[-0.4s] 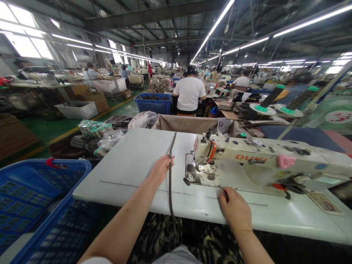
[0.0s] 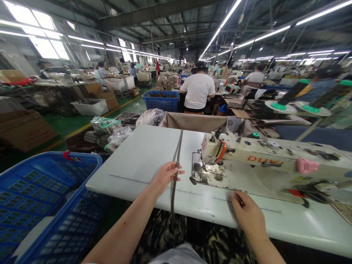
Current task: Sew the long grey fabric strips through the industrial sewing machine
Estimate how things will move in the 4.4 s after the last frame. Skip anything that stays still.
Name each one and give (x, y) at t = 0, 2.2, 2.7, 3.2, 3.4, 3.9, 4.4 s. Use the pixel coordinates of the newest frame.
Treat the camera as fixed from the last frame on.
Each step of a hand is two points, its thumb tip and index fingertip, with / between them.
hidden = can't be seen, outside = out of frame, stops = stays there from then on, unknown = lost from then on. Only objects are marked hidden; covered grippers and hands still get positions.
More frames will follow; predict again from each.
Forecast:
long grey fabric strip: (176, 170) (177, 167) (176, 168) (175, 167) (173, 166) (168, 169) (170, 173)
small metal thread snips: hidden hidden hidden hidden (227, 191) (205, 174) (200, 171)
left hand: (180, 167)/(179, 165) (181, 169)/(177, 163) (180, 170)/(177, 164) (178, 169)/(177, 163) (176, 170)/(175, 163) (168, 181)/(169, 174) (169, 189)/(171, 180)

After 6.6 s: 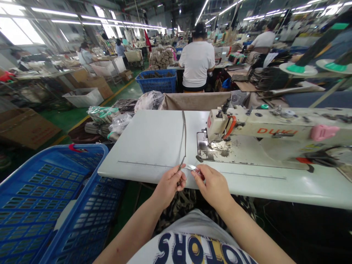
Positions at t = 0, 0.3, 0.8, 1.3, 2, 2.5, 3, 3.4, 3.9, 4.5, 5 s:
long grey fabric strip: (185, 155) (185, 157) (185, 158) (189, 160) (192, 161) (189, 160) (190, 161) (184, 160) (202, 160) (211, 155) (211, 153)
small metal thread snips: (193, 169) (193, 169) (193, 172) (195, 166) (201, 172) (200, 168) (193, 172) (207, 172) (215, 183) (221, 173) (218, 171)
left hand: (185, 170)/(187, 167) (188, 172)/(191, 174) (188, 172)/(193, 168) (190, 176)/(195, 170) (195, 178)/(199, 177) (191, 176)/(195, 168) (192, 177)/(197, 168) (187, 168)/(192, 169) (192, 157)/(195, 156) (199, 168)/(201, 156) (198, 154)/(193, 141)
right hand: (194, 170)/(195, 172) (193, 171)/(195, 173) (193, 173)/(195, 174) (195, 170)/(196, 177) (193, 173)/(193, 178) (199, 170)/(200, 175) (196, 172)/(196, 177) (202, 171)/(209, 181) (207, 181)/(205, 184) (216, 171)/(214, 158) (216, 170)/(213, 160)

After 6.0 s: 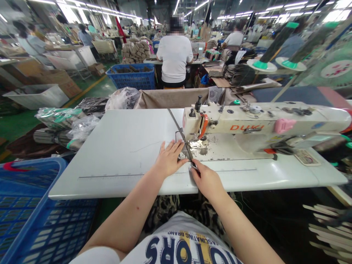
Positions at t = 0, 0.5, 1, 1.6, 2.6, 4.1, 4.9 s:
small metal thread snips: (195, 169) (194, 168) (194, 168) (193, 173) stops
left hand: (187, 159)/(184, 143) (187, 156)/(189, 145) (188, 157)/(188, 146) (186, 157)/(186, 145) (180, 157)/(190, 152) (179, 158)/(189, 150) unknown
right hand: (193, 168)/(192, 159) (192, 166)/(192, 158) (192, 166)/(192, 158) (195, 172)/(192, 161) (195, 174)/(193, 160) (195, 177)/(193, 165) (197, 177)/(193, 163)

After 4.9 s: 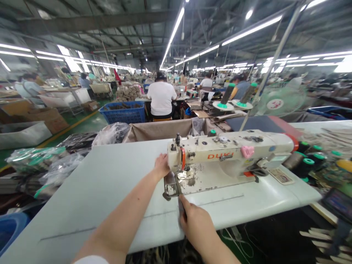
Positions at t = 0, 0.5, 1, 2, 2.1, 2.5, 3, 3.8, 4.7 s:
long grey fabric strip: (178, 185) (177, 182) (179, 182) (137, 210) (135, 214) (135, 220) (135, 221) (133, 219) (137, 218)
small metal thread snips: (182, 210) hidden hidden (165, 211) (160, 212) (150, 217) (148, 215) (148, 224) (156, 212)
right hand: (187, 213)/(181, 195) (185, 200)/(179, 186) unknown

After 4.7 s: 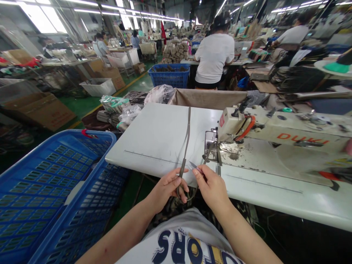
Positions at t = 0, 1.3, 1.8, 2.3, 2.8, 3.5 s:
long grey fabric strip: (183, 165) (219, 163) stops
small metal thread snips: (195, 168) (231, 172) (293, 159) (300, 151) (294, 152) (294, 152)
left hand: (182, 177)/(187, 171) (203, 177)/(206, 156) (145, 138)/(138, 134) (154, 143)/(153, 137) (200, 164)/(204, 150) (193, 146)/(199, 142)
right hand: (195, 169)/(195, 175) (236, 175)/(231, 177) (294, 158)/(289, 155) (321, 126)/(325, 114) (318, 126)/(324, 121) (216, 203)/(213, 198)

